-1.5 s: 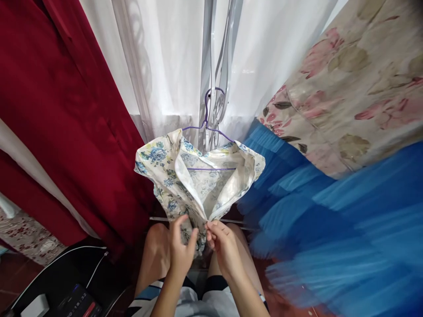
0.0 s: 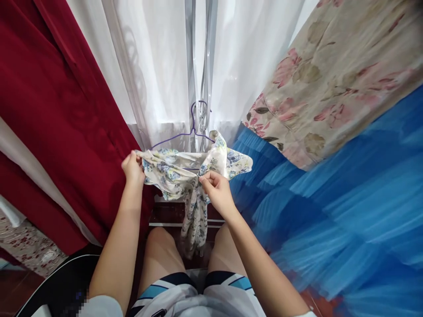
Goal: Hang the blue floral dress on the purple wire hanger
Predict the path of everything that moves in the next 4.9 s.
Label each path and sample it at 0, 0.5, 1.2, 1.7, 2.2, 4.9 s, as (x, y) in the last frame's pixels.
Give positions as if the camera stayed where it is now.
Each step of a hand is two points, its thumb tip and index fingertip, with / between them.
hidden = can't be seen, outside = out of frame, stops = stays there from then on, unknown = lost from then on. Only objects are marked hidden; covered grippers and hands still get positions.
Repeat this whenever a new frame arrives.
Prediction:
blue floral dress: (194, 180) (213, 207) (231, 204) (204, 192) (203, 185) (199, 191)
purple wire hanger: (194, 139) (194, 139) (194, 139) (194, 139) (194, 139) (214, 137)
left hand: (137, 150)/(139, 159) (201, 182)/(202, 188) (202, 214)/(199, 219) (153, 176)/(154, 180) (158, 138)/(157, 131) (187, 224)/(180, 211)
right hand: (200, 177)/(204, 185) (214, 211)/(214, 208) (244, 162)/(241, 158) (220, 148)/(219, 148) (231, 147)/(223, 155) (257, 164)/(251, 142)

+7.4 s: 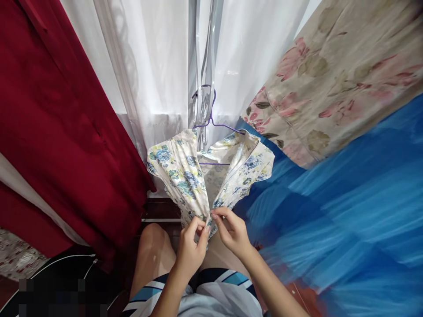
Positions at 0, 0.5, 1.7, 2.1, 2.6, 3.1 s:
blue floral dress: (206, 180) (202, 180) (216, 178) (226, 171) (220, 213) (218, 242)
left hand: (207, 227)/(206, 233) (213, 232)/(211, 239) (157, 162)/(158, 163) (181, 188)/(186, 188) (221, 192)/(225, 198) (208, 243)/(213, 229)
right hand: (215, 218)/(210, 215) (223, 137)/(214, 140) (229, 177)/(225, 167) (243, 164)/(260, 145) (226, 227)/(218, 211) (222, 211)/(217, 210)

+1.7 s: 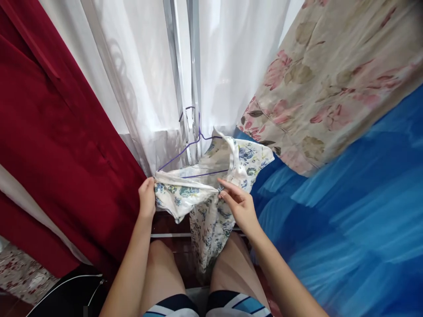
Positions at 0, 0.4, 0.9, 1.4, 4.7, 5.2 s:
blue floral dress: (211, 192) (222, 184) (215, 230) (211, 263) hidden hidden
left hand: (154, 179)/(156, 180) (178, 203)/(183, 203) (212, 209)/(217, 214) (202, 265)/(210, 249) unknown
right hand: (222, 192)/(219, 181) (237, 176)/(255, 155) (226, 245)/(217, 227) (212, 230)/(209, 228) unknown

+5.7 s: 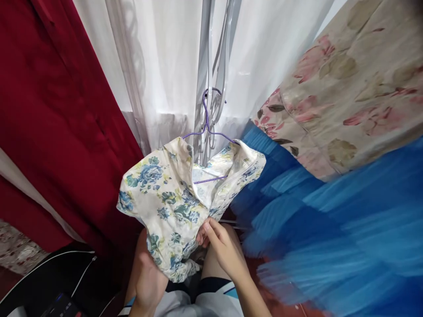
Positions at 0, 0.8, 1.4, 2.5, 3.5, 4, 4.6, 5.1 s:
blue floral dress: (184, 201) (193, 190) (194, 196) (188, 187) (243, 262) (222, 197) (203, 183) (207, 187)
left hand: (164, 246)/(166, 225) (190, 239)/(190, 229) (198, 240)/(199, 243) (132, 127)/(134, 126) (230, 238)/(226, 232) (186, 205)/(183, 204) (143, 137)/(148, 139) (151, 130)/(157, 129)
right hand: (205, 224)/(203, 239) (191, 231)/(193, 244) (202, 145)/(198, 157) (196, 181)/(201, 191) (245, 236)/(245, 242) (238, 149)/(235, 152) (233, 156)/(223, 149) (232, 157)/(222, 155)

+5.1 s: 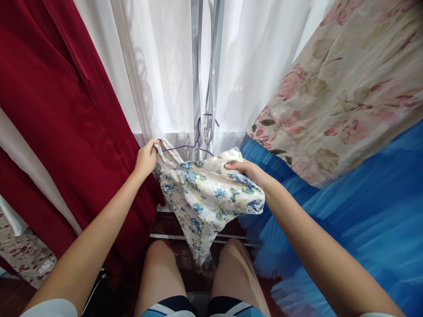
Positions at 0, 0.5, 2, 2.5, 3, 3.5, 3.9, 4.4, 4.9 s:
blue floral dress: (206, 195) (205, 204) (194, 202) (205, 217) (204, 216) (215, 198) (209, 203) (215, 208) (210, 187)
purple wire hanger: (197, 149) (197, 149) (213, 143) (216, 158) stops
left hand: (157, 149)/(163, 147) (170, 162)/(172, 161) (144, 199)/(169, 199) (182, 250)/(180, 234) (185, 260)/(176, 242) (220, 252)/(220, 261) (208, 252)/(209, 263) (214, 179)/(218, 173) (147, 160)/(149, 164)
right hand: (224, 168)/(217, 166) (269, 171)/(247, 180) (254, 182)/(259, 155) (246, 224)/(250, 214) (221, 243)/(224, 258) (225, 248)/(229, 265) (216, 165)/(215, 176) (221, 176)/(223, 186) (220, 198)/(224, 207)

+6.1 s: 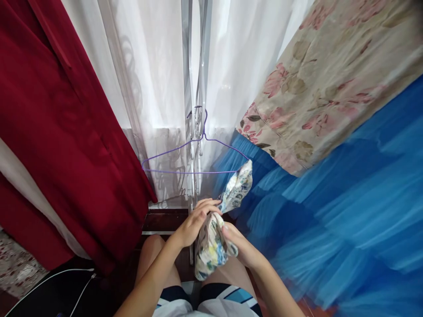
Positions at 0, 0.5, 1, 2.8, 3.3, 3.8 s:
blue floral dress: (217, 233) (219, 265) (211, 249) (203, 207) (217, 197) (208, 193)
left hand: (209, 211)/(225, 216) (195, 255)/(197, 251) (176, 254)/(169, 246) (175, 155)/(172, 163) (175, 145)/(173, 148) (174, 150)/(173, 154)
right hand: (220, 226)/(212, 232) (235, 269)/(238, 263) (248, 223)/(250, 224) (244, 182)/(247, 160) (252, 168)/(252, 180) (254, 164)/(240, 168)

